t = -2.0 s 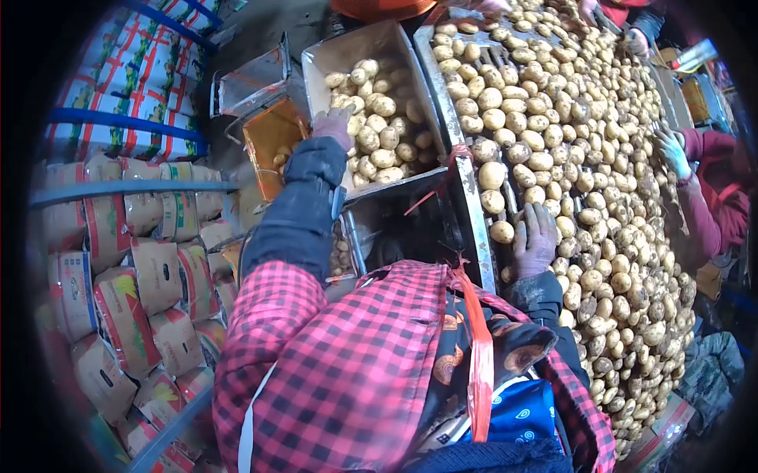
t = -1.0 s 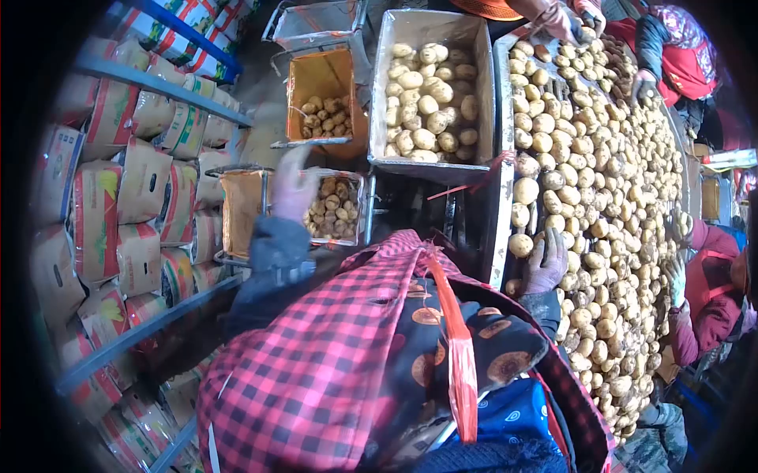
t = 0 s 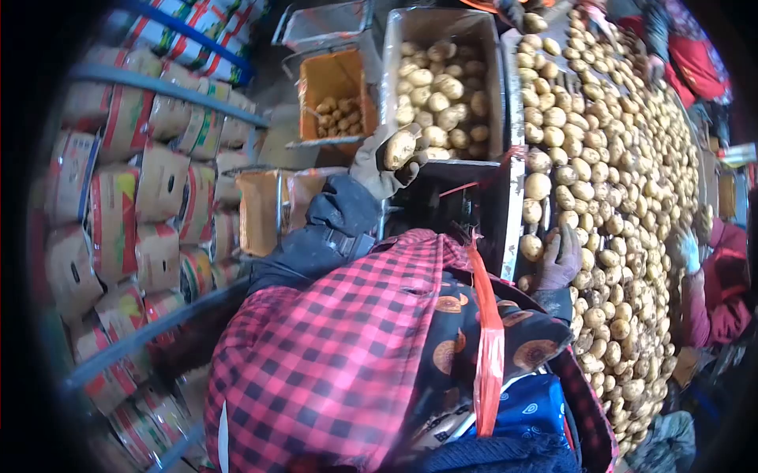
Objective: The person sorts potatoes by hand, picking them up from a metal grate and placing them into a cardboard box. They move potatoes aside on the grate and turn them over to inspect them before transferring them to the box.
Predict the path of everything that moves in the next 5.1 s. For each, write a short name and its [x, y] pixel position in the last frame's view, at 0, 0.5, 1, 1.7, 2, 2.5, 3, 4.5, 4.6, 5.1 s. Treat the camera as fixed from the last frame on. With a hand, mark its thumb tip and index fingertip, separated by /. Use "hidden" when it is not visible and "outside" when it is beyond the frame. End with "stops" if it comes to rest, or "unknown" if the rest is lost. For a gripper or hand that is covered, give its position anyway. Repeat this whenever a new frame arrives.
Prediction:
oval blemished potato: [400, 148] [255, 196] hidden hidden hidden hidden hidden hidden hidden hidden
large round yellow potato: [538, 186] [538, 186] [538, 186] [538, 186] [538, 186] [538, 159] [546, 194] hidden hidden hidden
left hand: [372, 126]/[411, 129] [251, 185]/[264, 175] [494, 191]/[501, 172] [525, 228]/[536, 218] [527, 213]/[542, 198] [537, 204]/[540, 183] [546, 182]/[557, 186] [549, 277]/[565, 235] [546, 277]/[570, 233] [550, 282]/[579, 234]
right hand: [557, 237]/[564, 223] [558, 234]/[564, 222] [514, 217]/[543, 197] [546, 234]/[577, 221] [581, 265]/[605, 256] [573, 269]/[590, 263] [575, 267]/[591, 262] [568, 250]/[554, 239] [566, 249]/[552, 240] [555, 253]/[559, 238]

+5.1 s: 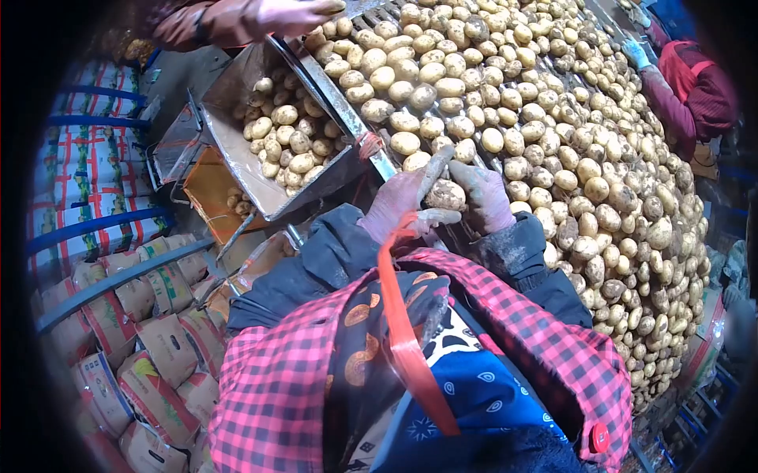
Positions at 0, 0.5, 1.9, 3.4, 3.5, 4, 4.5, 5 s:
large oblong potato: hidden hidden hidden hidden hidden hidden [478, 126] [435, 168]
left hand: [454, 215]/[446, 147] [424, 173]/[448, 183] [410, 167]/[434, 176] [410, 168]/[436, 180] [410, 168]/[435, 180] [409, 168]/[435, 179] [408, 168]/[436, 180] [399, 160]/[436, 172]
right hand: [446, 181]/[444, 162] [417, 199]/[431, 170] [524, 104]/[558, 96] [487, 65]/[496, 58] [490, 85]/[496, 69] [510, 87]/[530, 84] [521, 120]/[545, 95] [493, 158]/[508, 121]

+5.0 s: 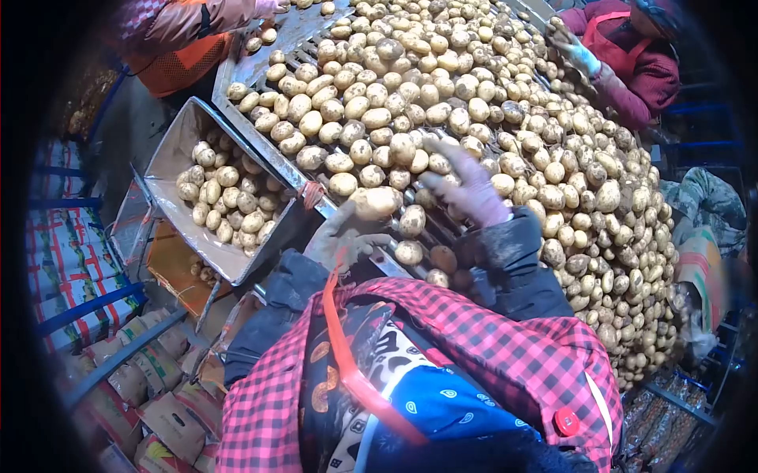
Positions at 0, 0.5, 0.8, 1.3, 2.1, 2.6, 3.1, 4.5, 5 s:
large oblong potato: [377, 203] [365, 218] [340, 228] [355, 266] [345, 277] [246, 264] [253, 245] hidden hidden
pale spotted potato: hidden [507, 139] [469, 149] [355, 224] [342, 236] [222, 233] hidden hidden hidden
left hand: [341, 204]/[378, 207] [341, 218]/[360, 205] [317, 220]/[333, 202] [358, 236]/[361, 203] [349, 249]/[341, 215] [228, 238]/[231, 230] [231, 239]/[267, 231] [359, 156]/[368, 133] [353, 220]/[355, 193]
right hand: [428, 181]/[435, 141] [483, 146]/[500, 128] [463, 153]/[459, 140] [388, 166]/[384, 162] [405, 158]/[399, 149] [394, 158]/[388, 147] [384, 169]/[377, 158] [396, 173]/[405, 137] [447, 152]/[401, 156]

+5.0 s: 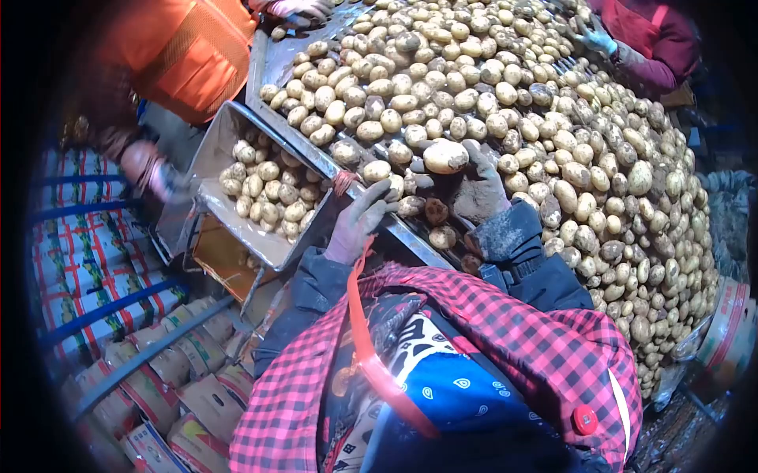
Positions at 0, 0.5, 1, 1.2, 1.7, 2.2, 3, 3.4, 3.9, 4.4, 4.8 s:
oval yellow potato: [445, 156] [381, 207] [392, 220] [386, 229] [315, 208] hidden hidden hidden hidden hidden hidden
muddy brown potato: [346, 154] [346, 154] [346, 154] [346, 154] [346, 154] [357, 172] [378, 207] [390, 194] [393, 215] [392, 180] hidden
left hand: [383, 206]/[386, 181] [362, 203]/[389, 190] [376, 195]/[414, 206] [377, 198]/[414, 213] [287, 192]/[322, 190] [357, 166]/[360, 143] [363, 184]/[379, 175] [401, 193]/[398, 179] [395, 206]/[404, 196] [379, 170]/[385, 159] [382, 166]/[375, 145]
right hand: [470, 138]/[425, 144] [392, 207]/[391, 162] [389, 233]/[394, 205] [384, 213]/[392, 211] [454, 175]/[451, 164] [476, 180]/[487, 159] [373, 233]/[366, 178] [390, 218]/[389, 175] [381, 232]/[372, 175] [393, 203]/[400, 148] [570, 154]/[601, 138]

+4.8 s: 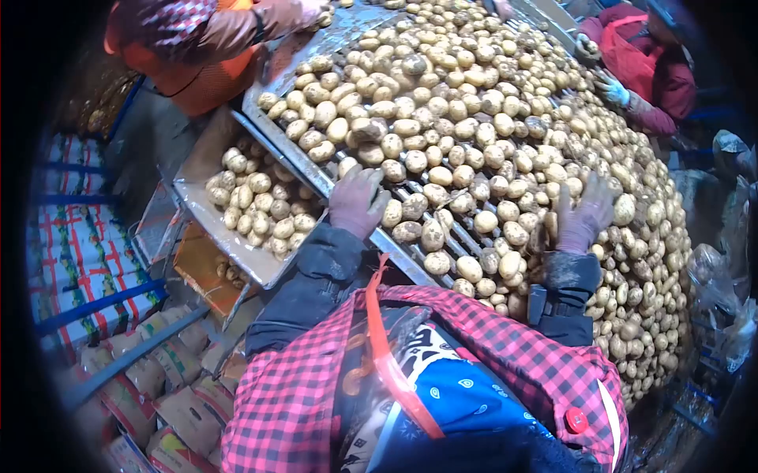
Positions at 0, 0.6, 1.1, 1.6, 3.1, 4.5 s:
left hand: [384, 191]/[379, 169] [384, 194]/[381, 171] [386, 194]/[382, 170] [393, 212]/[393, 192] [358, 218]/[352, 194] [347, 115]/[342, 86]
right hand: [562, 189]/[592, 175] [500, 164]/[522, 153] [527, 127]/[538, 121] [526, 123]/[537, 108] [401, 224]/[398, 193] [446, 211]/[460, 179]

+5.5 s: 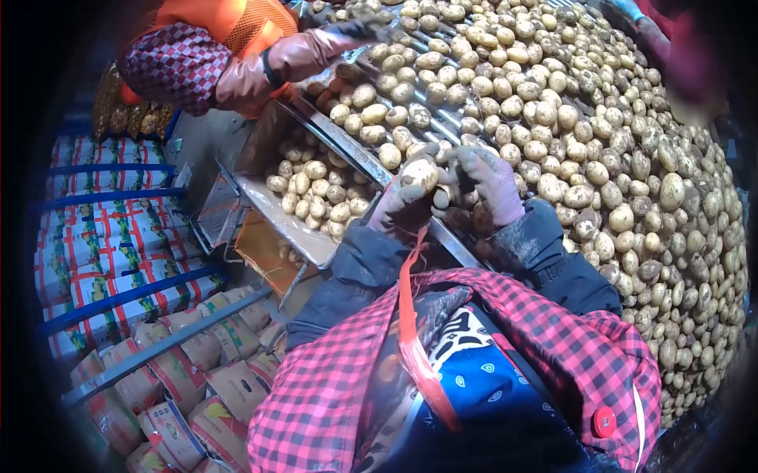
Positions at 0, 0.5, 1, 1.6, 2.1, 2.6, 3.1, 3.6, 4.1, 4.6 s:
pale potato with dark patches: [418, 176] [438, 187] [458, 200] [450, 193] [446, 198] [445, 210] hidden hidden hidden hidden
round pale potato: hidden hidden hidden hidden hidden hidden hidden hidden [514, 108] [419, 216]
left hand: [421, 196]/[442, 160] [448, 198]/[445, 149] [476, 215]/[439, 144] [413, 183]/[436, 180] [424, 187]/[448, 191] [423, 175]/[461, 184] [451, 195]/[443, 165] [433, 194]/[424, 165] [436, 198]/[429, 168] [410, 204]/[429, 191]
right hand: [462, 159]/[451, 153] [439, 196]/[425, 178] [464, 162]/[435, 161] [454, 165]/[426, 172] [432, 223]/[428, 171] [453, 160]/[438, 159] [513, 119]/[543, 94] [471, 209]/[473, 178] [502, 112]/[511, 97] [451, 231]/[441, 204]

